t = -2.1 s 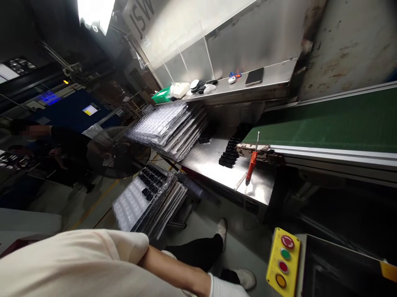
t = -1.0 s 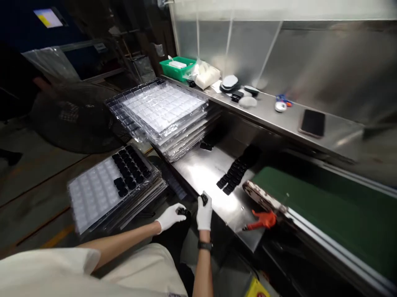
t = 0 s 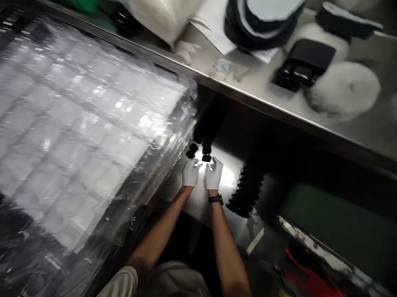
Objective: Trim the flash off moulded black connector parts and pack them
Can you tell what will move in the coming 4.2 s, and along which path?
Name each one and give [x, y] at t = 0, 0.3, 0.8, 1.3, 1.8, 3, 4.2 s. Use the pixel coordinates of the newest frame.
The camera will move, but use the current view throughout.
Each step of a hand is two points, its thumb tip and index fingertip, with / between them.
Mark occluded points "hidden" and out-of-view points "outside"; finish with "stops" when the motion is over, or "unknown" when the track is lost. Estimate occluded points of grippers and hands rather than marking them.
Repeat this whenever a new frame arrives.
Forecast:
black connector part: hidden [236, 207] [226, 217] outside outside hidden hidden
black connector part: hidden [246, 212] [237, 221] outside hidden hidden hidden
left hand: [199, 164]/[200, 163] [228, 209]/[229, 207] [227, 221]/[227, 218] outside outside outside outside
right hand: [207, 165]/[211, 158] [237, 219]/[245, 215] [233, 223]/[231, 219] outside outside outside outside

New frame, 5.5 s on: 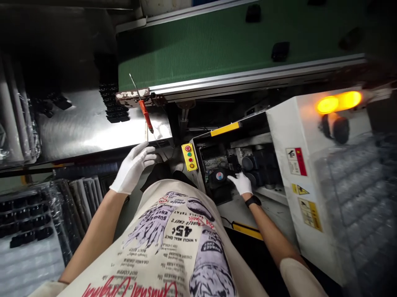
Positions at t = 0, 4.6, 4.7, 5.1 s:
cream-handled trimming knife: [146, 132] hidden [25, 106] outside
left hand: [147, 150]/[148, 143] outside outside outside

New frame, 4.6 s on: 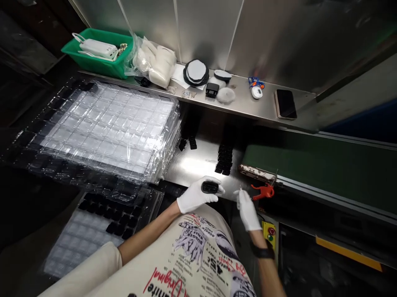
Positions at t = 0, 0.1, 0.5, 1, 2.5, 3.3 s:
black connector part: [210, 187] [213, 192] [230, 203] [237, 208] [236, 202] [242, 209]
cream-handled trimming knife: hidden [248, 197] [241, 211] [250, 218] [248, 209] [284, 231]
left hand: [221, 202]/[220, 183] [224, 206]/[222, 191] [237, 225]/[241, 206] [246, 230]/[249, 213] [241, 221]/[247, 208] [246, 223]/[252, 216]

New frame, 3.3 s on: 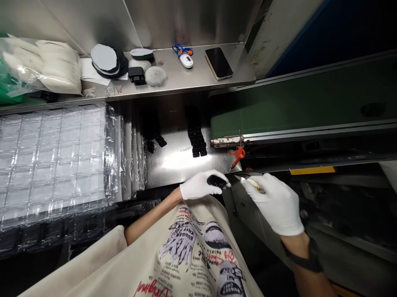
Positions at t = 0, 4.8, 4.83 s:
black connector part: [216, 181] [151, 170] [152, 173]
cream-handled trimming knife: [252, 183] [215, 160] [215, 160]
left hand: [223, 192]/[228, 183] [154, 160]/[157, 166] [155, 162]/[159, 168]
right hand: [243, 181]/[250, 186] [157, 156]/[160, 155] [159, 158]/[162, 158]

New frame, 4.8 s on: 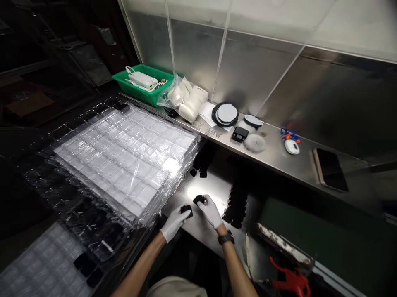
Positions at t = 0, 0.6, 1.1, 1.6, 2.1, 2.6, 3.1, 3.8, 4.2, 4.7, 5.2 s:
black connector part: [186, 210] [242, 293] outside [243, 294] [237, 295] outside outside outside outside [244, 296] outside
black connector part: [200, 200] outside outside outside outside outside outside outside outside outside outside
left hand: [198, 205]/[193, 208] [246, 268]/[257, 293] [255, 279]/outside outside [249, 259]/[260, 295] [247, 260]/outside [255, 269]/outside outside [245, 259]/[275, 291] [250, 269]/[273, 286] [252, 269]/outside
right hand: [199, 197]/[200, 196] outside/[264, 277] outside/[278, 285] unknown

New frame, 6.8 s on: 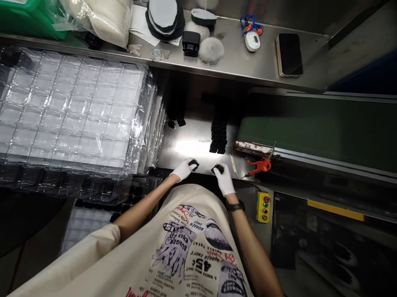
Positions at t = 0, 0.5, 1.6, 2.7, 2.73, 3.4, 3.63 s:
black connector part: [194, 164] [189, 162] [195, 190] [196, 196] [196, 196] [194, 199] [198, 197]
black connector part: [218, 169] [210, 161] stops
orange air blow gun: [261, 166] [261, 166] [214, 208] [222, 212] [222, 211] [224, 214] [223, 209]
left hand: [199, 165]/[199, 162] [185, 155]/[183, 157] [193, 188]/[191, 189] [197, 192]/[195, 191] [197, 192]/[195, 192] [195, 194]/[196, 195] [197, 191]/[199, 192]

